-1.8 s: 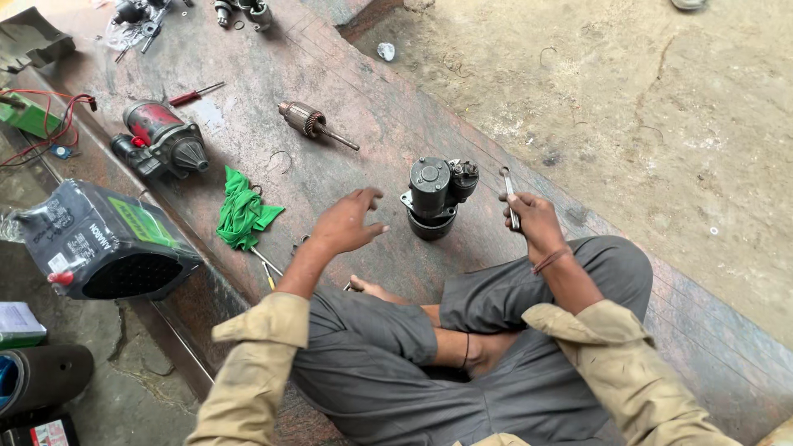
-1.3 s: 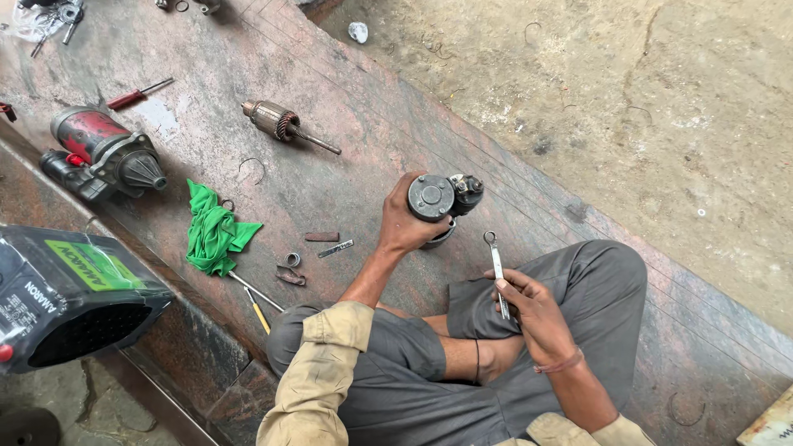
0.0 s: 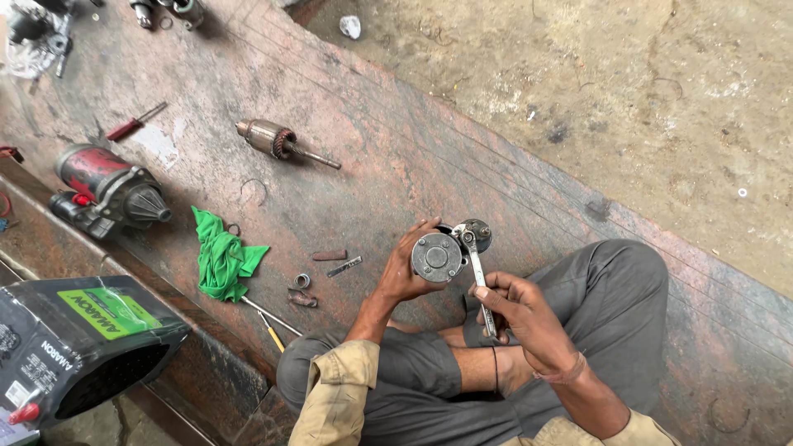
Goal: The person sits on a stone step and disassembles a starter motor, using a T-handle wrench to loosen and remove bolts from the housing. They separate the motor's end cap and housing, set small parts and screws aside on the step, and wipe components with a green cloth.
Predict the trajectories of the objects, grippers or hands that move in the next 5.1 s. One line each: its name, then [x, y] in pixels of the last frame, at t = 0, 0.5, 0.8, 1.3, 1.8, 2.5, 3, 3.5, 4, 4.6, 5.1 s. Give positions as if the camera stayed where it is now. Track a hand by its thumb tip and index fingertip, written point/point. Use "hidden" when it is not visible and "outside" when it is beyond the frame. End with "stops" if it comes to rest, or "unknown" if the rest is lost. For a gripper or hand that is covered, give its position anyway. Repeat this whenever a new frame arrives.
silver ring spanner: [480, 282] [488, 273] [512, 253] [511, 216] [415, 209] [462, 284] [514, 226] [492, 228] stops
grey starter motor with black solenoid: [444, 254] [452, 251] [453, 255] [453, 256] [447, 257] [444, 256] [463, 246] stops
left hand: [446, 284]/[441, 235] [470, 296]/[449, 223] [452, 276]/[448, 230] [452, 277]/[450, 230] [459, 282]/[425, 219] [442, 299]/[445, 236] [471, 250]/[469, 234] [472, 244]/[463, 228] [466, 248]/[467, 231] [464, 247]/[463, 228] [469, 250]/[467, 234]
right hand: [477, 293]/[469, 299] [493, 285]/[486, 302] [526, 261]/[531, 253] [514, 213]/[535, 182] [422, 210]/[414, 183] [466, 316]/[450, 303] [500, 218]/[498, 205] [481, 228]/[478, 215] stops

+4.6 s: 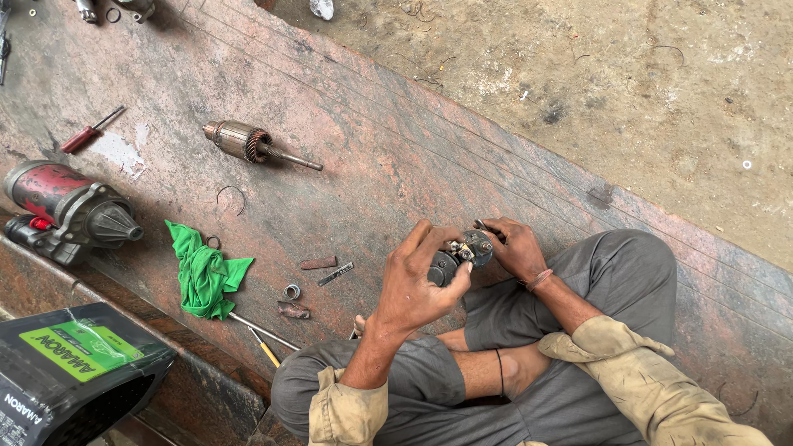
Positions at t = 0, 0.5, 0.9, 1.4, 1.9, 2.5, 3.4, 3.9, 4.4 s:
silver ring spanner: [492, 230] [493, 235] [499, 260] [526, 275] [522, 262] [495, 267] hidden hidden hidden
grey starter motor with black solenoid: [456, 259] [459, 259] [464, 294] [507, 375] [499, 327] [455, 264] [444, 267] [471, 262] [447, 270]
left hand: [463, 266]/[460, 245] [468, 269]/[465, 250] [475, 283]/[476, 260] [507, 291]/[490, 272] [482, 275]/[475, 263] [460, 249]/[452, 236] [383, 246]/[371, 235] [484, 274]/[475, 239] [462, 215]/[453, 226]
right hand: [478, 231]/[474, 217] [479, 235]/[473, 218] [479, 257]/[477, 240] [507, 274]/[507, 256] [507, 260]/[505, 246] [472, 232]/[468, 221] [474, 220]/[454, 235] [472, 219]/[455, 228] [470, 217]/[451, 228]

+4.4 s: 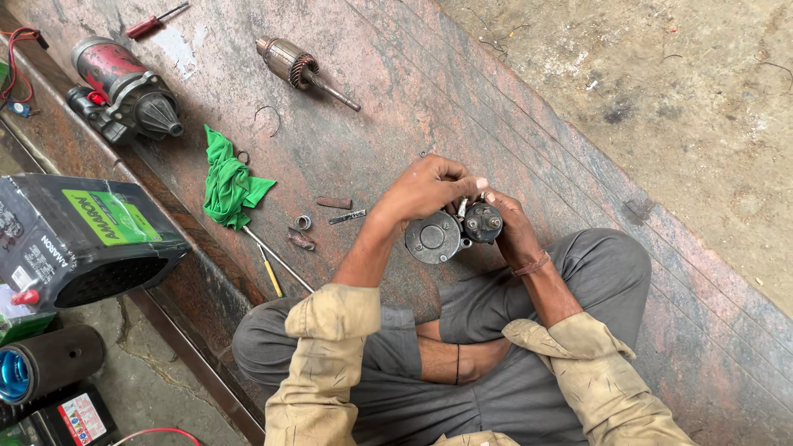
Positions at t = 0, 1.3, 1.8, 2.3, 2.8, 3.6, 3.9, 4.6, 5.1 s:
steel T-handle wrench: [286, 266] [273, 277] [249, 343] hidden outside [252, 281] [234, 292] [120, 371] [250, 322]
left hand: [479, 183]/[467, 194] [343, 273]/[332, 265] [136, 331]/[161, 325] outside/[417, 402] [399, 355]/[335, 228] [433, 273]/[414, 213] [431, 272]/[411, 211] [430, 272]/[430, 220] [431, 277]/[435, 230]
right hand: [488, 189]/[467, 197] [482, 189]/[463, 193] [485, 191]/[472, 194] outside/[604, 436] [352, 254]/[460, 221] [271, 137]/[331, 132] [263, 139]/[313, 142] [246, 198]/[337, 220] [579, 427]/[479, 285]

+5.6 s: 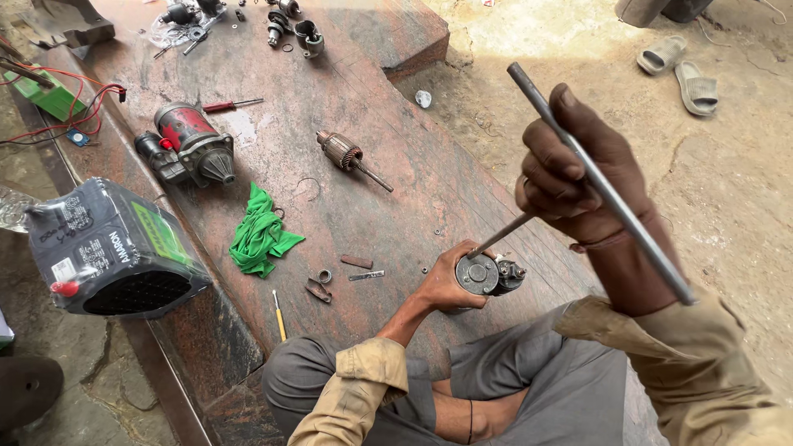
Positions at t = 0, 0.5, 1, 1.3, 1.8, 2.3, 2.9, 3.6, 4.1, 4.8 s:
steel T-handle wrench: [527, 218] [556, 232] [551, 228] [554, 222] [549, 250] [564, 202] [536, 246] [528, 264] [547, 250] [557, 268]
right hand: [582, 81]/[589, 166] [646, 99]/[633, 169] [656, 112]/[614, 165] [672, 117]/[626, 161] [665, 213]/[624, 201] [656, 140]/[614, 146] [628, 224]/[573, 208] [598, 214]/[560, 206] [594, 227]/[532, 220] [722, 203]/[628, 256]

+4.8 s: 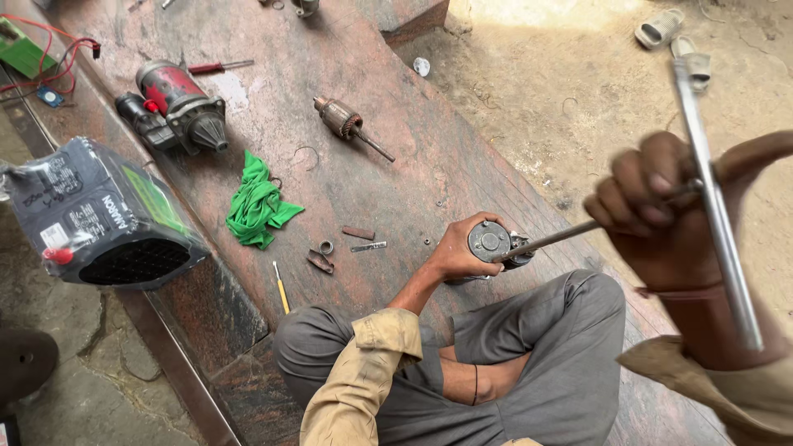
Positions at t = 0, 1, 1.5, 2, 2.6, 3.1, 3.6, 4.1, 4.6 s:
steel T-handle wrench: [589, 227] [599, 209] [594, 192] [583, 196] [594, 198] [586, 191] [585, 192] [580, 197] [585, 209]
right hand: [766, 157]/[667, 212] [596, 215]/[591, 208] [591, 201]/[578, 200] [581, 206]/[558, 202] [585, 208]/[578, 195] [564, 204]/[586, 201] [577, 203]/[584, 200] [576, 205]/[569, 197] [589, 216]/[566, 205]

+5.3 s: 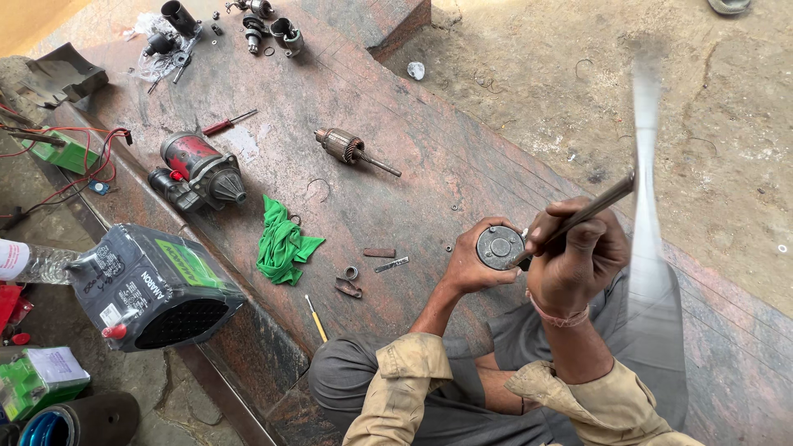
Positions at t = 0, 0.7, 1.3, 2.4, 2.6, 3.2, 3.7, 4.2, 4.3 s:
steel T-handle wrench: [582, 214] [579, 208] [584, 154] [535, 149] [535, 147] [534, 158] [528, 163] [535, 163] [539, 159]
left hand: [517, 274]/[513, 229] [518, 273]/[514, 229] [516, 274]/[510, 220] [516, 272]/[511, 221] [517, 273]/[511, 221] [519, 274]/[498, 215] [519, 269]/[506, 259] [527, 267]/[510, 253] [516, 266]/[518, 251]
right hand: [586, 224]/[568, 207] [586, 219]/[573, 203] [611, 146]/[587, 115] [546, 156]/[537, 144] [561, 137]/[528, 146] [535, 158]/[546, 141] [550, 153]/[525, 154] [554, 152]/[516, 149] [573, 144]/[530, 119]

